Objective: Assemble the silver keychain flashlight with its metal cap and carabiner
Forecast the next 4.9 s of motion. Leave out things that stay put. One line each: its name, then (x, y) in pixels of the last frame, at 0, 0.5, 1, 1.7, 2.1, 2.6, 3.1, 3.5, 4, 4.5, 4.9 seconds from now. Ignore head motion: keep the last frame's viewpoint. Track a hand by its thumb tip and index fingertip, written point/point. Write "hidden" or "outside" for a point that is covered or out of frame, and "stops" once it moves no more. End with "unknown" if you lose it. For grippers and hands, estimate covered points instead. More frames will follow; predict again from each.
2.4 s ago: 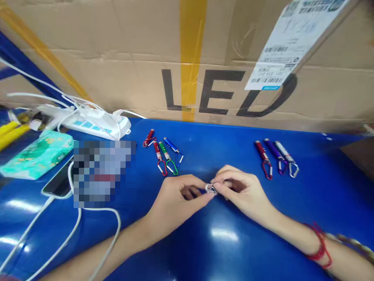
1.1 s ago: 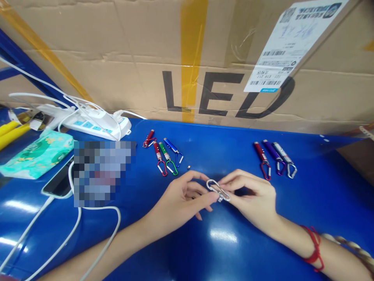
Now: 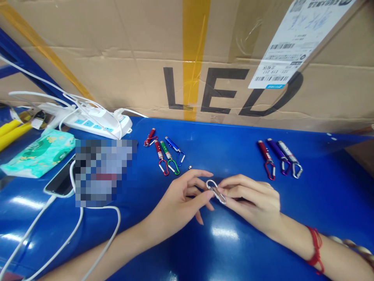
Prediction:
silver flashlight body: hidden (183, 198) (184, 198) hidden hidden hidden hidden hidden hidden hidden (181, 206)
small metal cap: hidden hidden hidden hidden hidden (209, 188) (214, 193) (214, 197) (212, 205) (206, 198) (200, 185)
silver carabiner: (216, 191) (214, 187) (211, 186) (215, 186) (217, 192) (215, 188) (216, 191) (217, 194) (216, 203) (215, 168) (211, 166)
left hand: (217, 191)/(214, 176) (208, 183)/(214, 179) (210, 188)/(222, 184) (209, 189)/(218, 189) (208, 187)/(212, 190) (214, 192)/(213, 184) (223, 206)/(212, 192) (221, 206)/(217, 189) (223, 216)/(217, 211) (206, 199)/(209, 198) (200, 193)/(186, 169)
right hand: (218, 195)/(224, 199) (219, 192)/(217, 190) (215, 192)/(207, 175) (215, 194)/(204, 173) (214, 197)/(202, 181) (219, 193)/(207, 182) (220, 195)/(211, 185) (223, 199)/(212, 188) (222, 206)/(207, 194) (219, 175)/(210, 166) (218, 171)/(210, 159)

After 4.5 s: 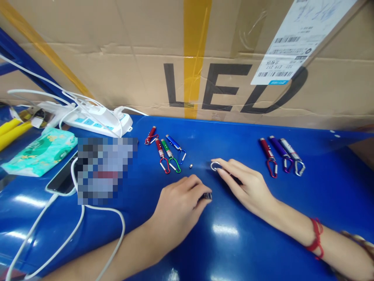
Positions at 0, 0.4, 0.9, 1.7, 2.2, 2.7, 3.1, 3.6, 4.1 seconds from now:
silver flashlight body: hidden (183, 204) (186, 191) (164, 159) (179, 179) (185, 189) (182, 184) (189, 192) (181, 182)
small metal cap: (207, 196) (202, 182) (202, 182) (202, 182) (202, 182) (202, 182) (202, 182) (202, 182) (207, 174)
small button battery: (191, 166) (191, 166) (191, 166) (184, 165) (189, 167) (195, 169) (199, 170) (193, 186) hidden
left hand: (208, 197)/(211, 195) (202, 191)/(188, 167) (183, 192)/(181, 194) (176, 160)/(179, 158) (190, 180)/(192, 186) (194, 188)/(196, 199) (189, 184)/(193, 194) (197, 203)/(191, 202) (194, 189)/(189, 192)
right hand: (221, 173)/(212, 164) (220, 169)/(212, 157) (207, 184)/(201, 177) (187, 176)/(185, 167) (191, 179)/(191, 173) (193, 184)/(194, 182) (201, 175)/(198, 174) (198, 194)/(189, 192) (208, 176)/(206, 169)

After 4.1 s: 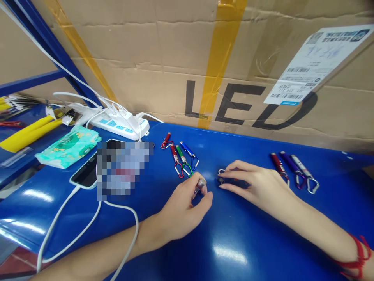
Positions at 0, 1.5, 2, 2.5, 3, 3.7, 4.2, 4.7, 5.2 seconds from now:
silver flashlight body: (199, 185) (213, 199) (214, 211) (213, 202) (205, 190) (209, 200) (213, 210) (214, 209) (209, 192)
small metal cap: (221, 181) (226, 200) (227, 210) (223, 202) (218, 188) (222, 199) (226, 209) (223, 207) (218, 192)
left hand: (210, 193)/(206, 196) (215, 201)/(216, 202) (216, 212)/(211, 216) (213, 204)/(214, 208) (212, 191)/(218, 187) (215, 202)/(213, 205) (216, 211)/(215, 218) (215, 208)/(216, 215) (212, 195)/(220, 190)
right hand: (223, 182)/(220, 176) (225, 200)/(217, 182) (225, 212)/(228, 215) (219, 215)/(227, 223) (220, 191)/(220, 182) (226, 199)/(225, 204) (224, 210)/(231, 217) (218, 215)/(228, 215) (216, 195)/(228, 202)

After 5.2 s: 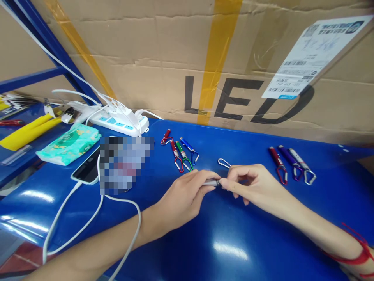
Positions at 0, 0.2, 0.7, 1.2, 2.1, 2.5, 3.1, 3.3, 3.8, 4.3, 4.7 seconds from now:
silver flashlight body: (209, 183) (206, 179) (209, 185) (212, 191) (212, 185) (215, 192) (213, 193) (214, 195) (211, 186) (209, 180) (211, 190)
small metal cap: (219, 183) (217, 178) (220, 186) (220, 191) (220, 184) (224, 193) (220, 194) (222, 196) (219, 188) (217, 180) (218, 190)
left hand: (212, 186)/(220, 181) (209, 181)/(217, 176) (214, 187)/(223, 186) (211, 192)/(214, 195) (214, 188)/(222, 181) (217, 193)/(227, 183) (214, 194)/(224, 193) (214, 197)/(222, 198) (212, 188)/(221, 188) (211, 181)/(218, 182) (212, 189)/(216, 196)
right hand: (217, 186)/(228, 193) (224, 183)/(223, 176) (235, 181)/(226, 184) (221, 189)/(223, 194) (221, 183)/(224, 188) (222, 189)/(228, 196) (219, 195)/(225, 202) (220, 205)/(228, 205) (217, 189)/(216, 199) (219, 189)/(219, 191) (216, 194)/(216, 186)

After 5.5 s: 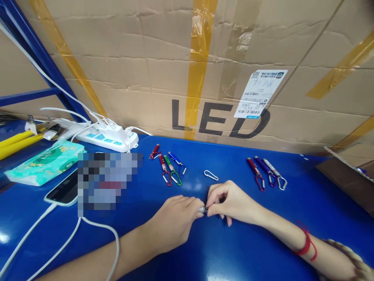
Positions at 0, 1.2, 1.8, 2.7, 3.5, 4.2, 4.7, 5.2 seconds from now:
silver flashlight body: (201, 209) (203, 209) (193, 195) (164, 218) (150, 231) (156, 234) (171, 228) (174, 214)
small metal cap: (206, 209) (207, 208) (196, 209) (176, 213) (156, 226) (156, 231) (170, 226) (172, 210)
left hand: (198, 211)/(197, 218) (201, 213)/(203, 210) (188, 213)/(195, 188) (156, 231)/(173, 201) (145, 242)/(154, 234) (146, 241)/(158, 237) (164, 235)/(176, 231) (168, 219)/(177, 225)
right hand: (204, 218)/(207, 212) (204, 215)/(214, 215) (190, 195)/(193, 189) (168, 214)/(168, 220) (145, 231)/(162, 228) (143, 237)/(163, 234) (162, 228)/(174, 225) (169, 211)/(173, 211)

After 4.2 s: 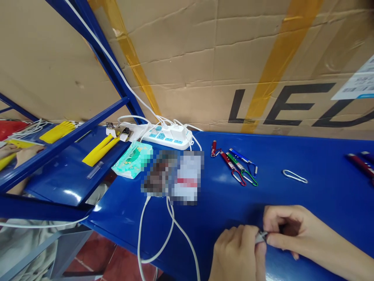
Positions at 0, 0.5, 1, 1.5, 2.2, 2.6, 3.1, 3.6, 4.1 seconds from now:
silver flashlight body: (259, 237) (278, 235) (285, 222) (330, 234) (356, 206) (317, 202) (306, 202) (306, 207) (315, 217)
small metal cap: (265, 236) (285, 235) (297, 223) (345, 237) (366, 206) (333, 203) (322, 203) (326, 208) (341, 220)
left hand: (252, 242)/(261, 240) (274, 241)/(283, 238) (282, 227)/(290, 234) (307, 236)/(323, 247) (350, 206)/(345, 204) (317, 203)/(328, 204) (308, 203)/(313, 200) (316, 211)/(312, 209) (321, 218)/(321, 220)
right hand: (258, 241)/(270, 240) (279, 237)/(284, 233) (297, 224)/(296, 223) (337, 240)/(342, 237) outside/(363, 218) (349, 212)/(340, 215) (335, 212)/(319, 208) (346, 221)/(319, 206) (358, 230)/(332, 215)

